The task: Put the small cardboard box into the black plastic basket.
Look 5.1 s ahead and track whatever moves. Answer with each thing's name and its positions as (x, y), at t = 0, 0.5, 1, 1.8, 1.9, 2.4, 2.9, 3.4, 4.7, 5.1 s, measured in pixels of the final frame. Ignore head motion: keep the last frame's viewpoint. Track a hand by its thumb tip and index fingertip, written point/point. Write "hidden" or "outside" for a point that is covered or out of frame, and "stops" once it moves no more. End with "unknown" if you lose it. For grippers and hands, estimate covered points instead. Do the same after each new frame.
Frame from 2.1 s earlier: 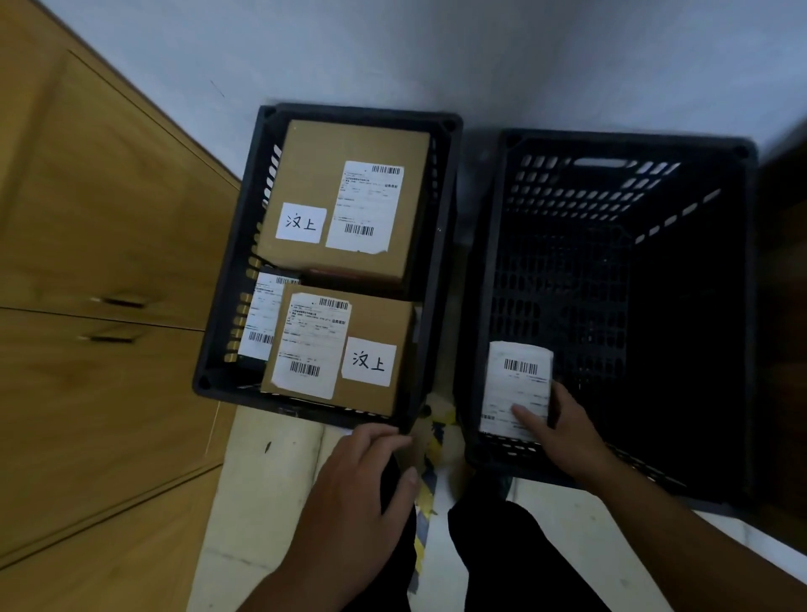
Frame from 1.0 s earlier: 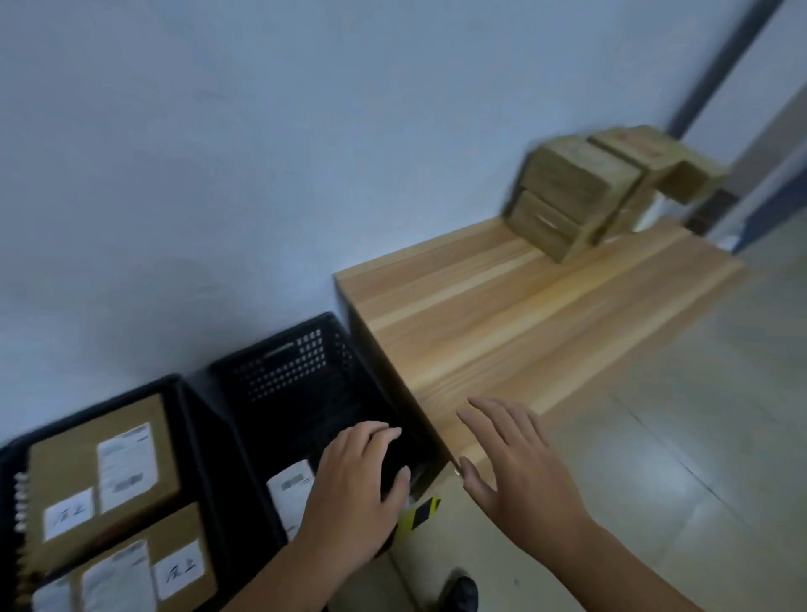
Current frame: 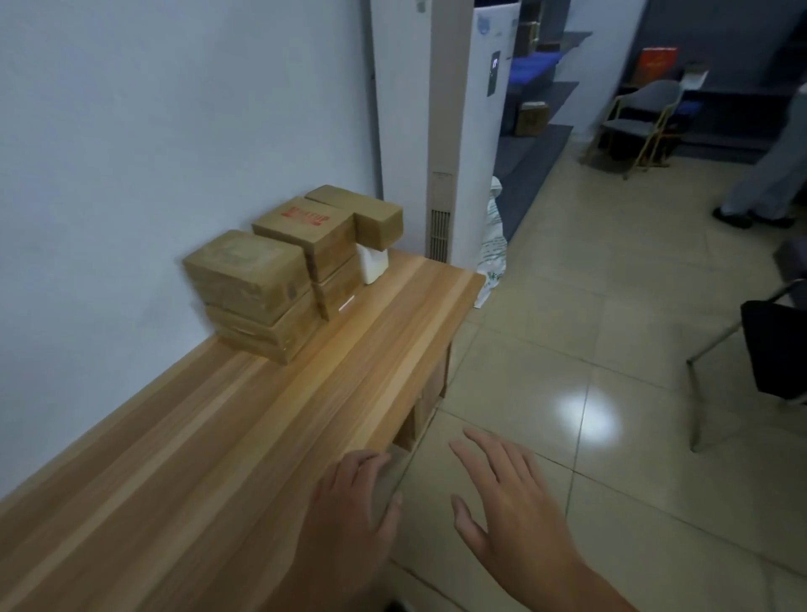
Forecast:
long narrow cardboard box: (358, 213) (358, 213) (358, 213) (361, 206) (359, 207) (368, 186) (387, 166) (389, 176) (362, 457) outside
left hand: (403, 494)/(396, 458) (424, 339)/(418, 323) (414, 263)/(404, 255) (382, 210)/(362, 216) (380, 209)/(363, 218) (390, 179)/(369, 205) (415, 166)/(382, 169) (420, 171)/(379, 169) (459, 490)/(432, 550) outside
right hand: (462, 512)/(463, 453) (487, 353)/(485, 318) (454, 262)/(447, 240) (389, 194)/(384, 209) (384, 195)/(379, 213) (394, 184)/(388, 194) (399, 163)/(389, 170) (415, 166)/(396, 169) (385, 405)/(352, 438) (274, 605)/outside

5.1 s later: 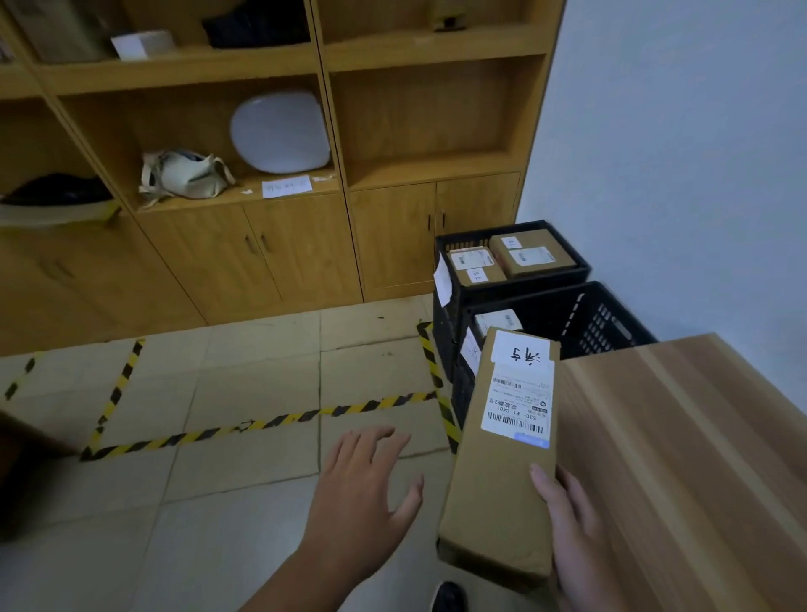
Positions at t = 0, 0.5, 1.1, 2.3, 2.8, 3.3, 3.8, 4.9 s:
long narrow cardboard box: (504, 454) (493, 330) (471, 253) (566, 320) (548, 341) (558, 285) (558, 285) hidden
left hand: (420, 484)/(409, 440) (420, 324)/(413, 308) (404, 240)/(404, 231) (507, 280)/(510, 283) (503, 287)/(507, 292) (526, 244)/(534, 248) (529, 225)/(544, 232) outside
right hand: (531, 472)/(535, 459) (508, 325)/(511, 338) (485, 248)/(494, 266) (559, 326)/(572, 342) (532, 344)/(546, 354) (564, 273)/(586, 279) (536, 220)/(559, 225) outside

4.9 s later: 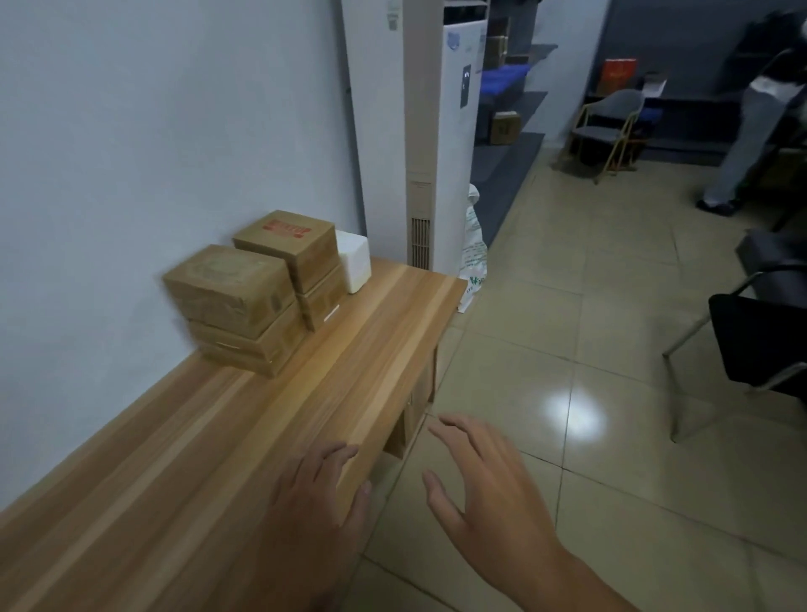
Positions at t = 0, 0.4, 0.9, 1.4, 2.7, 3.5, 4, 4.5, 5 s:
white foam box: (352, 259) (352, 259) (352, 259) (352, 259) (335, 245) (387, 208) (395, 208) (398, 252) (411, 331)
left hand: (370, 490)/(364, 455) (437, 372)/(429, 353) (450, 295)/(442, 281) (444, 257)/(432, 251) (375, 274)/(364, 273) (392, 194)/(384, 208) (418, 193)/(397, 199) (431, 239)/(412, 251) (471, 316)/(448, 334)
right hand: (435, 471)/(437, 426) (481, 368)/(481, 338) (488, 290)/(486, 266) (463, 249)/(456, 230) (351, 258)/(340, 238) (413, 193)/(405, 194) (418, 190)/(402, 209) (428, 221)/(406, 241) (440, 302)/(418, 333)

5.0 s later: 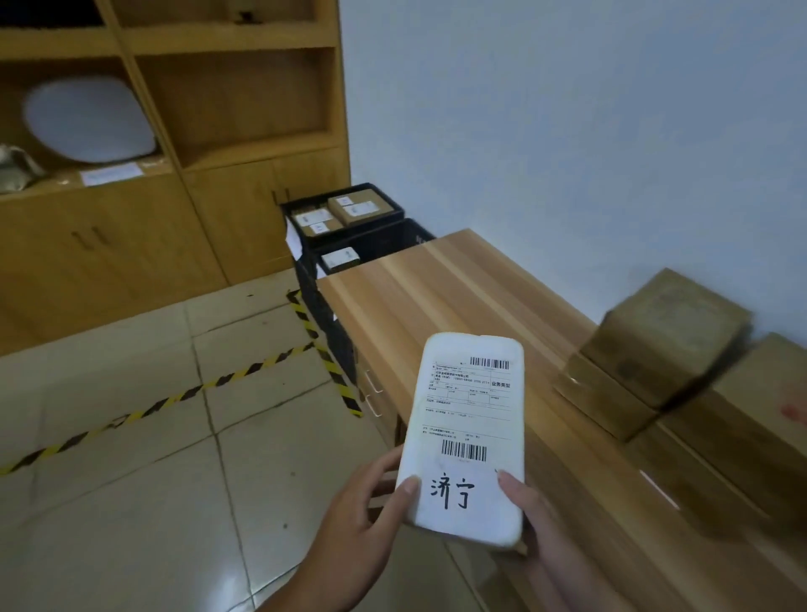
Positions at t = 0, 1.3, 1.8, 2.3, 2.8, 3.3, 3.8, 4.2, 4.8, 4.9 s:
white foam box: (464, 437) (284, 232) (269, 194) (307, 179) (353, 188) (386, 235) (384, 242) (392, 241) stops
left hand: (405, 475)/(409, 443) (248, 246)/(255, 239) (235, 189)/(242, 187) (278, 160)/(287, 167) (335, 174)/(340, 178) (367, 224)/(372, 227) (358, 230)/(366, 226) (350, 188)/(362, 180) (338, 180)/(369, 181) (334, 192)/(365, 199)
right hand: (481, 485)/(470, 463) (286, 247)/(299, 258) (271, 202)/(280, 209) (304, 187)/(311, 196) (346, 184)/(353, 196) (377, 230)/(381, 238) (376, 236)/(391, 254) (368, 192)/(393, 190) (333, 196)/(357, 190) (330, 203)/(353, 202)

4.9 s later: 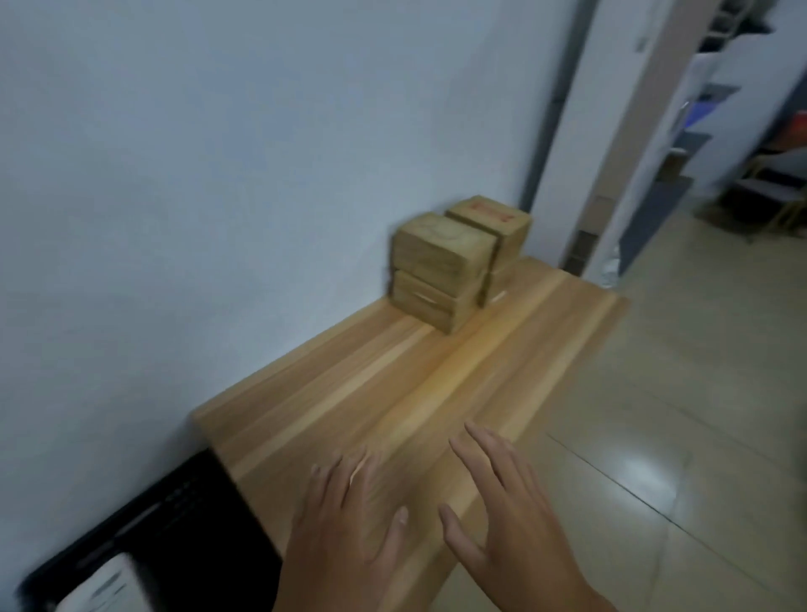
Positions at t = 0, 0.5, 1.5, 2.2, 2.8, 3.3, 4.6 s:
cardboard box with red MAKEUP print: (492, 226) (492, 226) (492, 226) (490, 221) (538, 185) (555, 164) (625, 334)
left hand: (404, 521)/(382, 464) (641, 401)/(604, 374) (546, 241)/(519, 236) (529, 225)/(501, 220) (583, 195)/(554, 173) (596, 172)/(567, 157) (740, 337)/(728, 357)
right hand: (445, 515)/(454, 452) (677, 416)/(677, 373) (570, 268)/(566, 241) (526, 209)/(510, 217) (578, 172)/(553, 181) (603, 169)/(578, 152) (639, 311)/(628, 285)

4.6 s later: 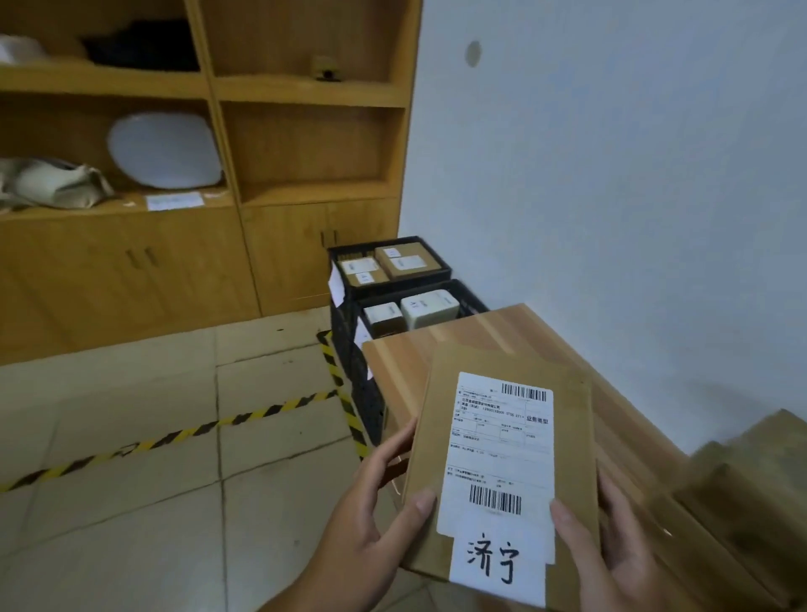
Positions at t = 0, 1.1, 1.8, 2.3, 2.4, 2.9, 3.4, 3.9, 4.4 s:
cardboard box with red MAKEUP print: (504, 473) (387, 269) (377, 236) (423, 256) (433, 262) (453, 298) (447, 320) (443, 345) (449, 298)
left hand: (432, 490)/(411, 421) (351, 255)/(349, 248) (352, 229)/(357, 220) (407, 248)/(414, 244) (416, 254)/(424, 252) (434, 295)/(444, 289) (419, 322)/(432, 323) (420, 314)/(425, 317) (398, 282)/(407, 284)
right hand: (542, 517)/(573, 467) (401, 285)/(422, 268) (370, 254)/(398, 246) (421, 265)/(446, 272) (431, 270)/(456, 279) (449, 309)/(471, 318) (437, 331)/(458, 336) (417, 347)/(437, 350) (425, 308)/(447, 305)

